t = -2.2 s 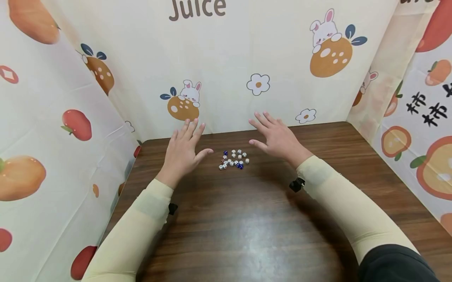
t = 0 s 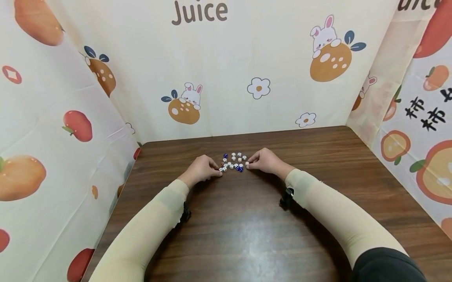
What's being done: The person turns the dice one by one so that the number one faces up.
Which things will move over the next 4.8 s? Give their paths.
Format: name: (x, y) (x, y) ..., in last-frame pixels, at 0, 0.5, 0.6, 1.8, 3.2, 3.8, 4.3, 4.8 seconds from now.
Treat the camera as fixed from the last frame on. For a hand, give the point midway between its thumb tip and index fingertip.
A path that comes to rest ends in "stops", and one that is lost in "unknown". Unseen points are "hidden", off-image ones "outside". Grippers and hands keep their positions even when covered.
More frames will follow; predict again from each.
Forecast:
small white die: (221, 170) (221, 169) (220, 169) (221, 170) (221, 169) (220, 170) (217, 177) (216, 182)
left hand: (221, 174) (221, 174) (221, 174) (221, 174) (222, 173) (220, 174) (218, 180) (216, 185)

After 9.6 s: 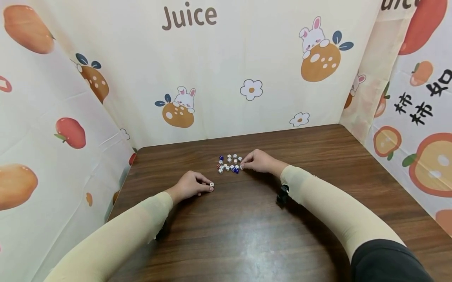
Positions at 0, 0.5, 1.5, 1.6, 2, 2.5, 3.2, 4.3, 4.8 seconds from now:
small white die: (242, 167) (242, 168) (242, 168) (243, 167) (243, 168) (244, 169) (227, 182) (220, 184) (220, 184)
right hand: (242, 167) (246, 168) (244, 169) (244, 170) (244, 171) (245, 173) (227, 186) (221, 187) (220, 187)

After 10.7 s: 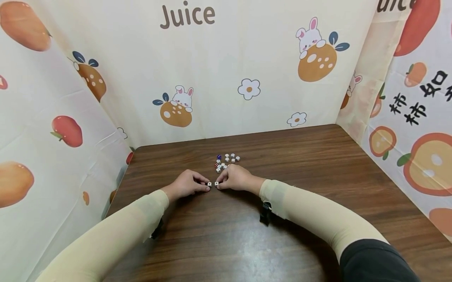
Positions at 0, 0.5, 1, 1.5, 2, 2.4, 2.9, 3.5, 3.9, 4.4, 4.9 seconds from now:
right hand: (217, 187) (218, 186) (235, 159) (238, 159) (239, 162) (238, 161) (236, 163) (237, 165) stops

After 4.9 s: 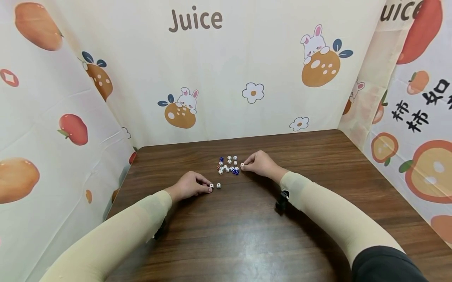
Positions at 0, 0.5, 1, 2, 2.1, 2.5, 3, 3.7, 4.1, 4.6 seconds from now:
small white die: (242, 165) (232, 179) (226, 184) stops
right hand: (243, 169) (233, 182) (226, 188) (226, 189) (226, 189) (226, 189) (226, 189) (227, 187) (237, 173) (240, 171)

